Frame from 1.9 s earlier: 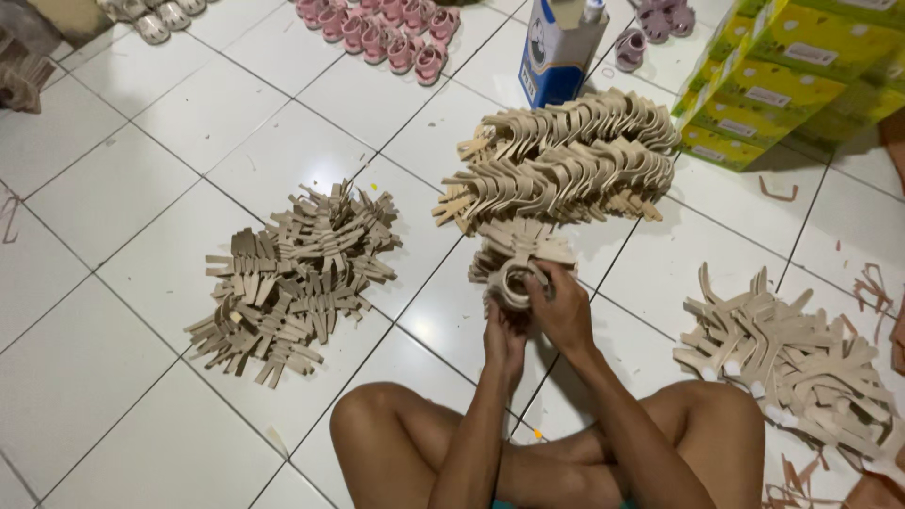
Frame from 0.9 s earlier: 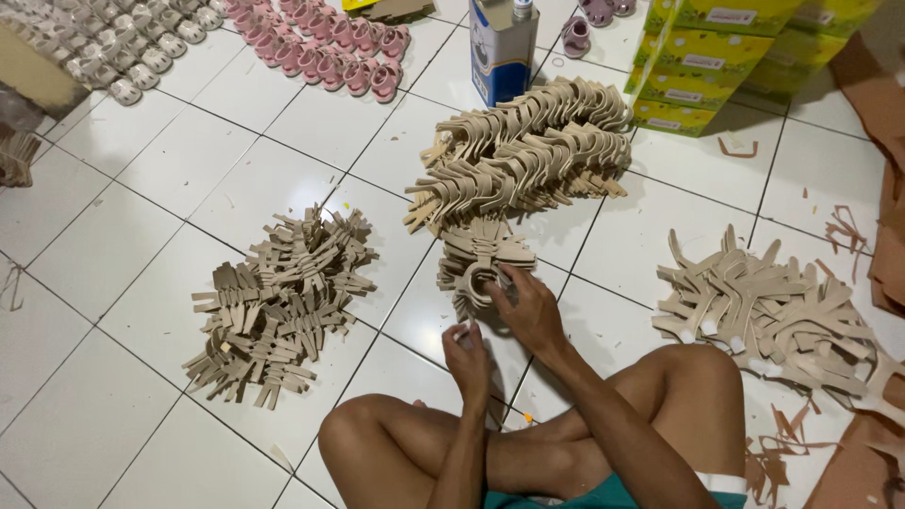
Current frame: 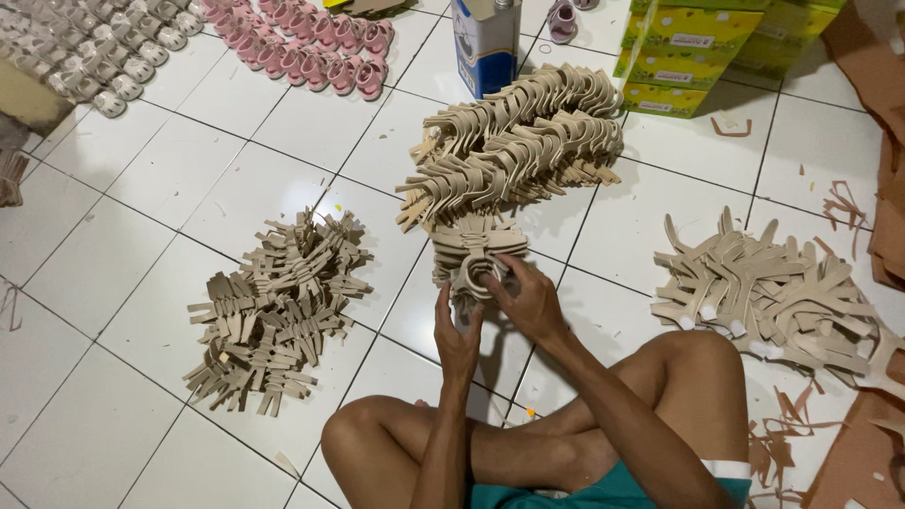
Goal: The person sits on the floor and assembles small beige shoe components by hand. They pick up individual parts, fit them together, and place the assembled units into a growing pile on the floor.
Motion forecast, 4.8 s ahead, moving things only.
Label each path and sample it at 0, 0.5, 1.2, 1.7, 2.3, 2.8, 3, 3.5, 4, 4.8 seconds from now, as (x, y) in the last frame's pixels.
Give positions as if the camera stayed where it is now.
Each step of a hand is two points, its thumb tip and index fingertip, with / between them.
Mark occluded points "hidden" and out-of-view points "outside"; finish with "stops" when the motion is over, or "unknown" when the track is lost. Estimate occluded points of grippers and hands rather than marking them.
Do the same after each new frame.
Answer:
beige ankle strap piece: hidden hidden (738, 293) (639, 308) (545, 333) (569, 350) (570, 348) (572, 352) stops
beige woven sandal front: hidden hidden hidden hidden hidden hidden hidden (341, 321) (506, 381) (517, 404)
left hand: (481, 307)/(448, 284) (473, 309)/(445, 290) (497, 377)/(495, 365) (503, 364)/(502, 356) (502, 344)/(495, 336) (463, 341)/(453, 333) (317, 322)/(305, 313) (331, 325)/(322, 317) (483, 359)/(476, 337) (503, 384)/(510, 369)
right hand: (485, 279)/(496, 258) (479, 282)/(497, 253) (716, 282)/(748, 279) (661, 336)/(656, 305) (508, 354)/(506, 332) (528, 356)/(529, 347) (530, 354)/(531, 344) (524, 351)/(525, 344) (528, 348)/(522, 348) (521, 378)/(516, 375)

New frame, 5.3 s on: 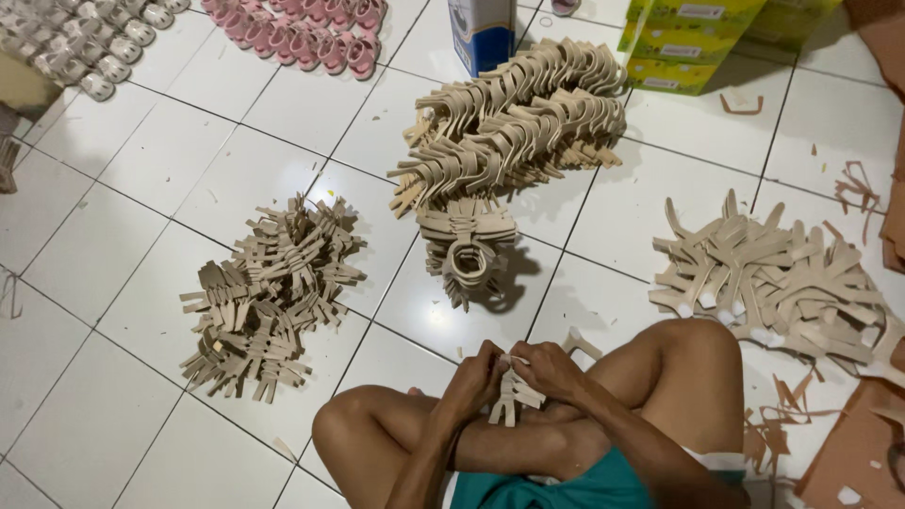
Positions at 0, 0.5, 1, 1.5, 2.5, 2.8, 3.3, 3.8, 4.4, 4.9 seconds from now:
beige ankle strap piece: (563, 346) (565, 347) (553, 344) (516, 347) (490, 343) (498, 348) (529, 358) (546, 360) (466, 275) (465, 272)
beige woven sandal front: (515, 392) (514, 394) (513, 386) (510, 386) (521, 379) (522, 383) (526, 313) (542, 327) (468, 231) (464, 227)
left hand: (505, 361)/(498, 355) (504, 364)/(501, 361) (489, 349)/(487, 339) (466, 334)/(464, 321) (495, 347)/(488, 321) (507, 352)/(499, 325) (510, 352)/(486, 333) (486, 340)/(500, 337) (489, 323)/(502, 328) (477, 334)/(489, 335)
right hand: (512, 362)/(513, 358) (515, 371)/(520, 361) (504, 360)/(499, 348) (519, 355)/(511, 344) (517, 346)/(517, 343) (515, 347)/(516, 344) (526, 348)/(521, 325) (548, 347)/(551, 327) (480, 266)/(485, 244) (570, 261)/(582, 244)

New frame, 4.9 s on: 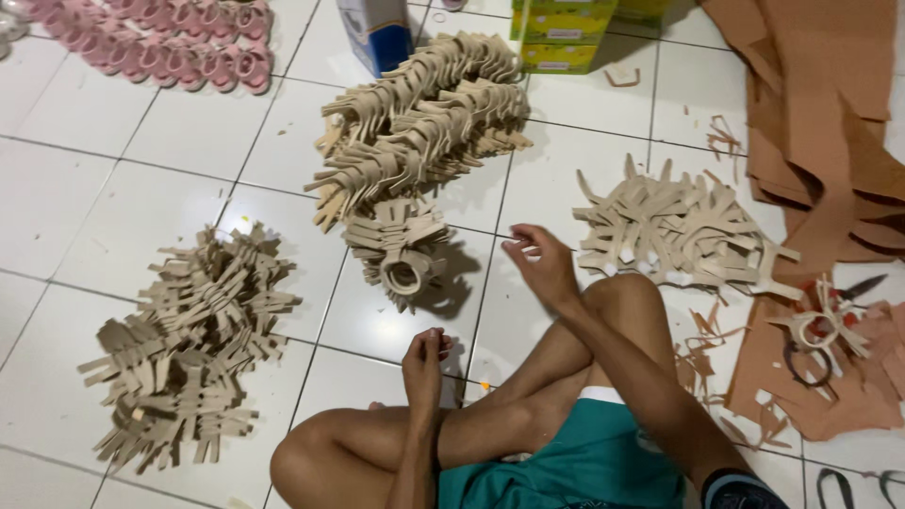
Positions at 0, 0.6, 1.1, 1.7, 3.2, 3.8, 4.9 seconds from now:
beige ankle strap piece: hidden (660, 220) (479, 332) (493, 311) (492, 320) (507, 343) (505, 334)
beige woven sandal front: hidden hidden hidden hidden (390, 358) (479, 392) (476, 373)
left hand: (431, 333)/(443, 332) (435, 342)/(439, 340) (439, 332)/(435, 317) (452, 330)/(447, 320) (366, 344)/(356, 321) (463, 365)/(464, 358) (461, 354)/(460, 343)
right hand: (506, 244)/(514, 226) (649, 218)/(659, 209) (512, 340)/(492, 325) (458, 336)/(457, 319) (472, 325)/(470, 318) (475, 365)/(474, 365) (481, 354)/(482, 343)

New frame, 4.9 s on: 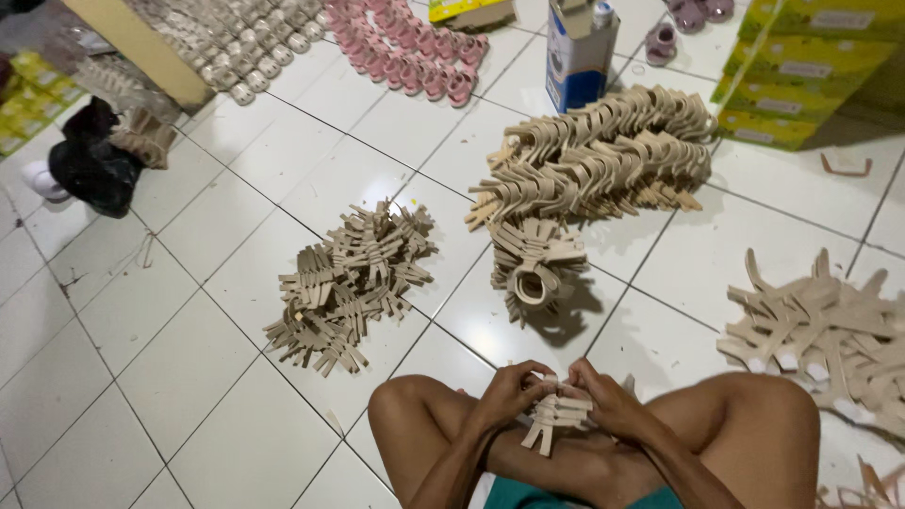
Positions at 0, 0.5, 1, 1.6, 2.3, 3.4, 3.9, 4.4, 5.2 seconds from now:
beige ankle strap piece: (600, 387) (592, 382) (549, 373) (537, 360) (543, 368) (567, 392) (526, 282) stops
beige woven sandal front: (556, 411) (548, 414) (552, 413) (584, 404) (561, 409) (574, 354) (535, 242) stops
beige ankle strap piece: hidden hidden hidden hidden hidden hidden hidden (752, 286) (560, 361)
left hand: (548, 386)/(550, 376) (538, 383)/(542, 368) (516, 360)/(524, 353) (504, 348)/(526, 346) (548, 383)/(546, 354) (556, 381)/(557, 369) (508, 330)/(515, 328) (500, 345)/(508, 343) (521, 356)/(522, 340)
right hand: (568, 396)/(573, 386) (548, 395)/(539, 374) (560, 391)/(552, 375) (587, 371)/(580, 364) (557, 380)/(560, 377) (577, 387)/(579, 369) (533, 279)/(543, 260) (743, 280)/(759, 280) (586, 384)/(572, 361)

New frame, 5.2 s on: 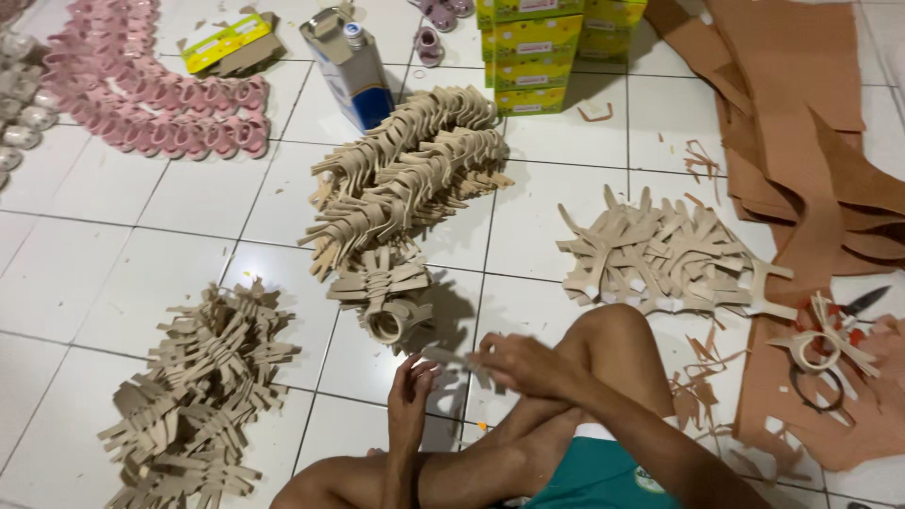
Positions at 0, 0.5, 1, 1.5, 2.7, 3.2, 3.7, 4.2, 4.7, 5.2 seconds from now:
beige ankle strap piece: (460, 362) (465, 364) (479, 347) (479, 356) (484, 358) (514, 395) (498, 392) (491, 386) (451, 392) (471, 378)
beige woven sandal front: hidden hidden hidden hidden (424, 389) (468, 419) (479, 429) (471, 427) (468, 422) (495, 409)
left hand: (426, 374)/(422, 358) (439, 360)/(441, 349) (441, 351)/(443, 354) (458, 352)/(450, 358) (399, 382)/(388, 360) (449, 397)/(453, 384) (466, 409)/(458, 397) (456, 402)/(456, 389) (438, 392)/(430, 390) (478, 407)/(479, 398)
right hand: (489, 371)/(469, 357) (461, 376)/(451, 350) (449, 373)/(445, 351) (464, 369)/(462, 359) (470, 361)/(465, 365) (470, 390)/(470, 400) (474, 403)/(472, 387) (481, 405)/(468, 387) (457, 397)/(450, 386) (480, 372)/(470, 371)

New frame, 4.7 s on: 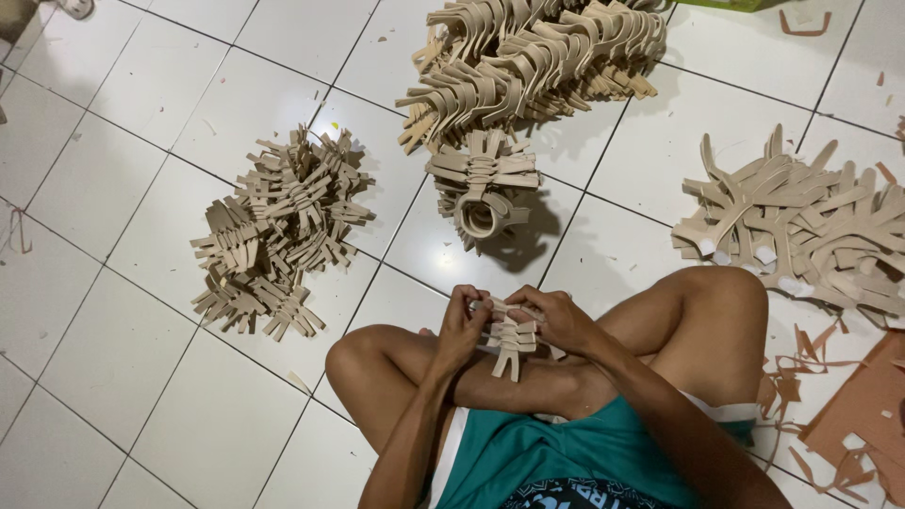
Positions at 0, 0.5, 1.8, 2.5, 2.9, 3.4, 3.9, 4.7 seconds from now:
beige ankle strap piece: (503, 307) (527, 300) (527, 307) (520, 295) (531, 297) (524, 339) (487, 209) (489, 268)
beige woven sandal front: (512, 339) (542, 336) (505, 275) (504, 290) (515, 272) (512, 294) (491, 162) (482, 221)
left hand: (490, 302)/(482, 298) (524, 328)/(528, 320) (537, 331)/(517, 295) (631, 462)/(621, 409) (620, 481)/(606, 438) (516, 331)/(511, 319) (486, 256)/(490, 252) (509, 277)/(510, 261)
right hand: (510, 313)/(504, 301) (539, 297)/(528, 292) (538, 296)/(531, 282) (518, 280)/(503, 268) (517, 295)/(516, 282) (535, 332)/(527, 310) (499, 195)/(505, 174) (674, 185)/(690, 176)

